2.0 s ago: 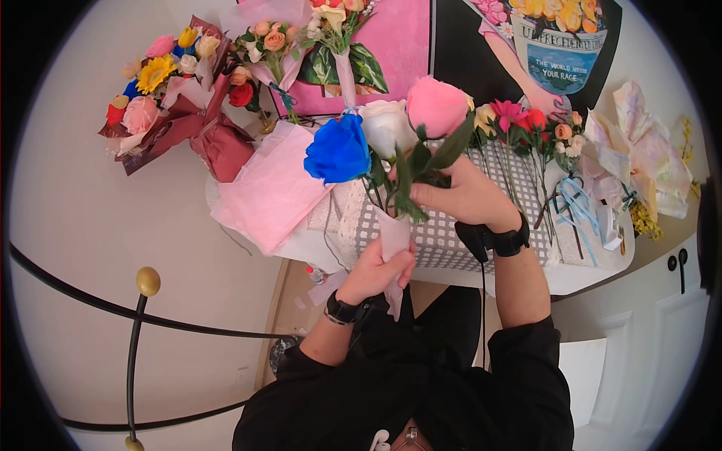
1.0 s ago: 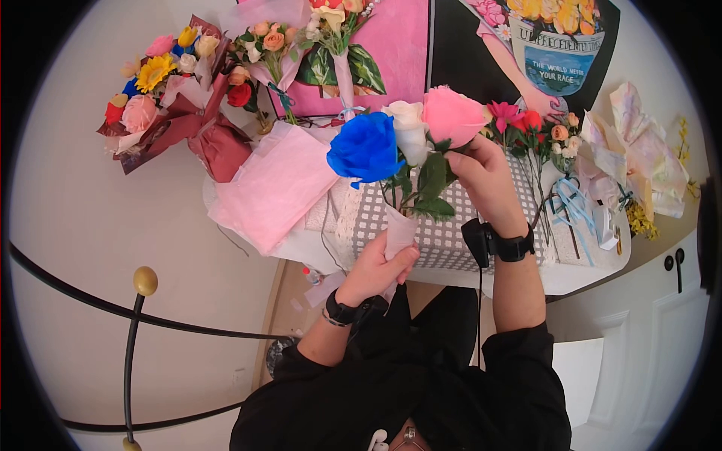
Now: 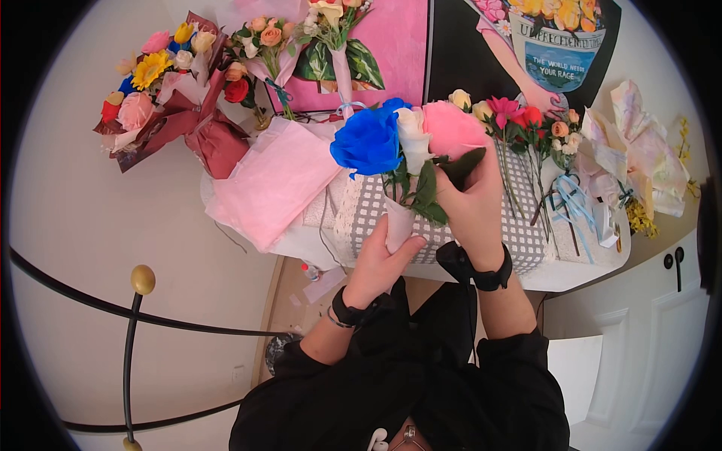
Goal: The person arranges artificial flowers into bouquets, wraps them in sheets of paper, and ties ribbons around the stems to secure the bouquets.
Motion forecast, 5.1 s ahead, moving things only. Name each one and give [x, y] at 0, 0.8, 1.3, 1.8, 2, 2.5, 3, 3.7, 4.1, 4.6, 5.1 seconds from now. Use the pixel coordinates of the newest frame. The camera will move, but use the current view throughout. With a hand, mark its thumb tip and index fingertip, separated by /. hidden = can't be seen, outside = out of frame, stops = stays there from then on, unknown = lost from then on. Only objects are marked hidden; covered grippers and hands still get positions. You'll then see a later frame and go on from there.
blue, white and pink rose bouquet in pink paper: [406, 192] [426, 210] [435, 197] [431, 201] [431, 202] [434, 206] [421, 194] [416, 212] [420, 220] [412, 180] [431, 139]
left hand: [417, 240]/[409, 223] [426, 249]/[413, 234] [426, 247]/[414, 231] [426, 251]/[418, 231] [429, 252]/[421, 233] [427, 251]/[420, 233] [426, 245]/[417, 227] [426, 241]/[417, 219] [430, 241]/[421, 220] [428, 229]/[420, 217] [459, 187]/[452, 183]
right hand: [431, 164]/[452, 129] [459, 210]/[432, 167] [451, 168]/[421, 141] [457, 172]/[394, 133] [464, 180]/[395, 144] [474, 172]/[424, 131] [489, 192]/[469, 104] [448, 233]/[432, 132] [432, 265]/[406, 147] [562, 118]/[536, 98] [411, 283]/[407, 259]

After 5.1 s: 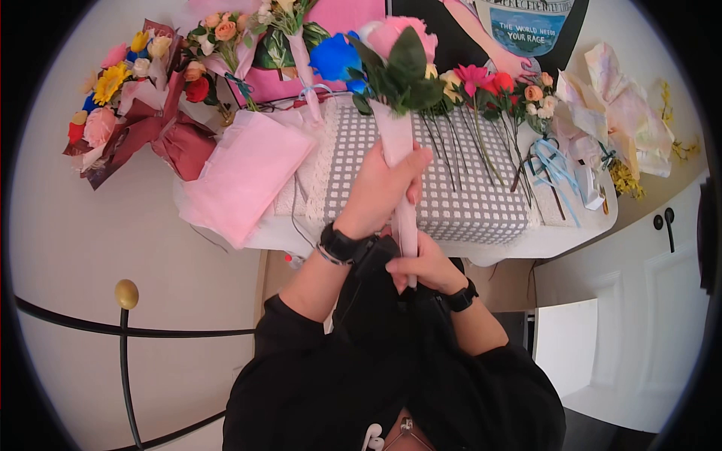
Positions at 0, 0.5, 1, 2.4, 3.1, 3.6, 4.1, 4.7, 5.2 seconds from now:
blue, white and pink rose bouquet in pink paper: [393, 109] [397, 101] [414, 119] [395, 120] [373, 103] [371, 105] [373, 113] [376, 142] [362, 159]
light blue ribbon: [555, 175] [555, 175] [555, 175] [555, 175] [555, 175] [555, 175] [555, 175] [555, 175] [547, 162]
left hand: [426, 155]/[419, 152] [436, 139]/[423, 136] [443, 167]/[434, 156] [437, 149]/[428, 153] [416, 149]/[414, 147] [407, 153]/[401, 157] [423, 159]/[416, 158] [397, 191]/[395, 186] [390, 210]/[385, 206]
right hand: [388, 262]/[382, 237] [396, 233]/[397, 222] [400, 256]/[407, 258] [393, 230]/[394, 239] [382, 244]/[386, 265] [376, 240]/[374, 230] [394, 219]/[395, 210] [573, 189]/[572, 183] [555, 163]/[555, 161]

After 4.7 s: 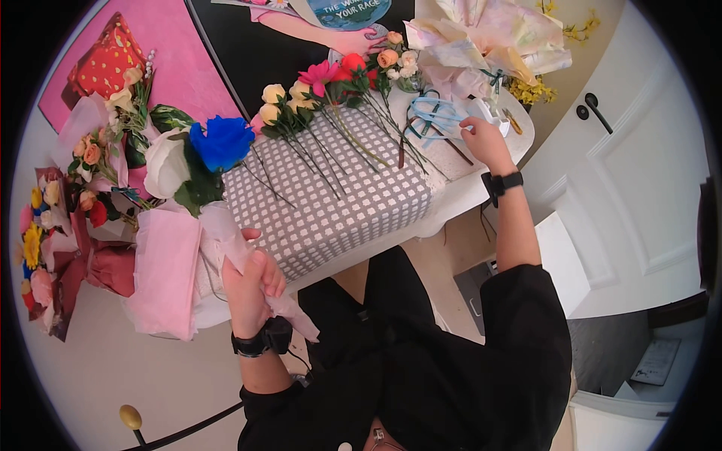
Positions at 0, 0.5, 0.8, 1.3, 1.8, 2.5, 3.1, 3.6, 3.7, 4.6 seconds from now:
blue, white and pink rose bouquet in pink paper: [217, 214] [216, 233] [222, 232] [212, 222] [168, 235] [261, 175] [267, 178] stops
light blue ribbon: [440, 118] [430, 118] [438, 106] [316, 36] [271, 180] [324, 207] [322, 230] [289, 251] [316, 238] [317, 235]
left hand: [255, 247]/[254, 242] [260, 265]/[258, 261] [264, 265]/[259, 262] [254, 254]/[251, 250] [207, 268]/[212, 257] [290, 191]/[293, 190] [296, 193]/[294, 195] stops
right hand: [465, 131]/[462, 126] [440, 113]/[440, 112] [435, 81]/[436, 85] [318, 33]/[330, 20] [284, 171]/[290, 174] [333, 203]/[338, 206] [327, 224]/[322, 231] [329, 298]/[300, 308] [344, 322]/[331, 332] [320, 303]/[316, 296]

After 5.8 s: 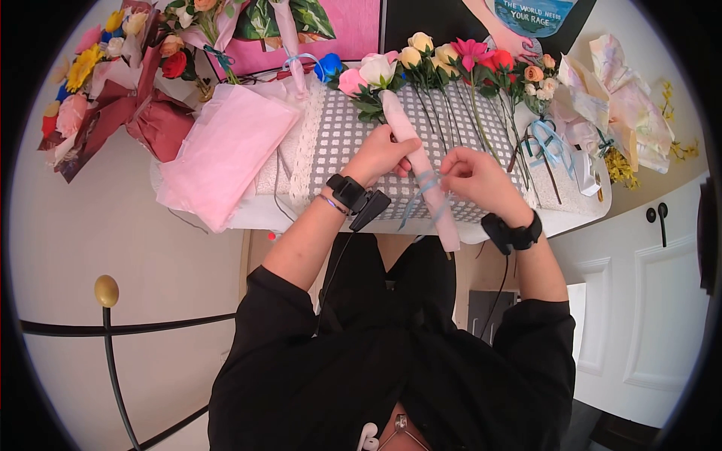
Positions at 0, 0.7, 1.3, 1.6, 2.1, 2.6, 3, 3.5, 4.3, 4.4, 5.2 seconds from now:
blue, white and pink rose bouquet in pink paper: [395, 113] [397, 114] [395, 105] [395, 93] [414, 97] [405, 112] [424, 111] [412, 104] [371, 98] [354, 99] [419, 104]
light blue ribbon: [429, 185] [428, 178] [425, 178] [426, 178] [420, 196] [389, 212] [395, 219] [384, 207] [380, 171] [383, 170] [413, 174]
left hand: [419, 141]/[413, 144] [419, 141]/[414, 144] [418, 135]/[414, 137] [418, 127]/[413, 126] [419, 173]/[403, 154] [400, 231]/[392, 215] [394, 224]/[391, 238] [374, 207]/[371, 224] [345, 174]/[349, 189] [336, 174]/[340, 188] [388, 178]/[393, 190]
right hand: [444, 176]/[448, 174] [453, 183]/[450, 171] [413, 193]/[426, 189] [430, 162]/[411, 173] [425, 159]/[415, 181] [406, 178]/[394, 198] [408, 186]/[404, 198] [395, 180]/[413, 163] [399, 166]/[390, 161] [408, 168]/[400, 162] [457, 169]/[437, 160]

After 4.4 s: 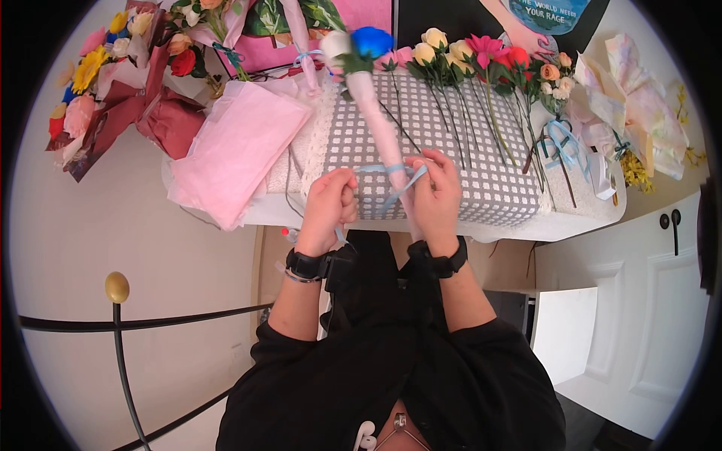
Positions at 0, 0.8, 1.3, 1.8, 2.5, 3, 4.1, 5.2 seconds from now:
blue, white and pink rose bouquet in pink paper: [365, 97] [432, 103] [422, 125] [425, 134] [395, 139] [365, 142] [387, 147] [388, 144]
light blue ribbon: [395, 170] [426, 176] [411, 189] [405, 204] [403, 223] [409, 219] stops
left hand: [348, 174]/[352, 188] [400, 180]/[405, 192] [388, 174]/[390, 183] [379, 200]/[394, 185] [379, 198]/[391, 198] [398, 203]/[406, 189] [410, 210]/[412, 208] [409, 213]/[418, 204]
right hand: [422, 168]/[413, 162] [471, 171]/[451, 161] [437, 177]/[426, 173] [449, 204]/[431, 219] [451, 211]/[448, 231] [436, 221]/[429, 241] [414, 208]/[411, 202] [440, 209]/[441, 194]

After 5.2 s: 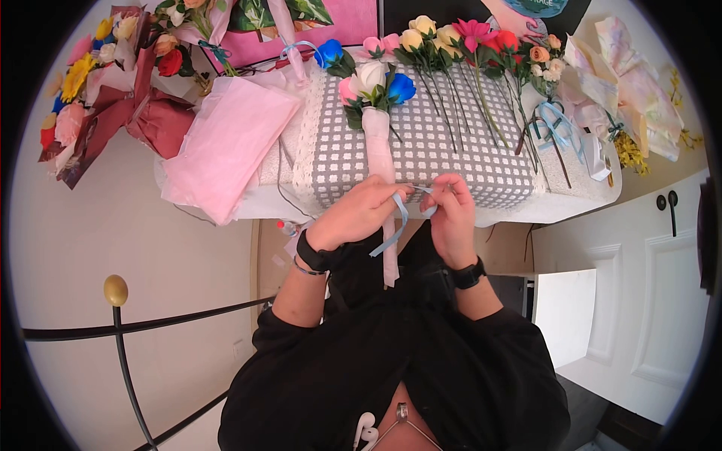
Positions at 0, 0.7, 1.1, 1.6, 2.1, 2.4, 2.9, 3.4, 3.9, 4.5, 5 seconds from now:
blue, white and pink rose bouquet in pink paper: [377, 130] [377, 132] [372, 130] [366, 131] [359, 136] [359, 136] [355, 137] [346, 144] [347, 145] [357, 140] [353, 142]
light blue ribbon: [404, 201] [400, 205] [399, 200] [397, 200] [362, 199] [357, 193] [369, 209] [375, 216] [374, 222] stops
left hand: [401, 196]/[410, 188] [399, 192]/[409, 186] [394, 187]/[410, 174] [392, 184]/[407, 166] [355, 184]/[354, 173] [322, 195]/[312, 187] [377, 224]/[375, 196] [377, 226]/[376, 206] [368, 226]/[369, 210] [365, 224]/[363, 216] [368, 233]/[368, 222]
right hand: [432, 192]/[433, 177] [401, 191]/[396, 189] [401, 197]/[401, 189] [390, 201]/[386, 199] [377, 201]/[371, 213] [379, 203]/[374, 217] [380, 201]/[375, 215] [385, 204]/[382, 219] [378, 212]/[377, 226] [378, 219]/[379, 234] [380, 215]/[383, 231]

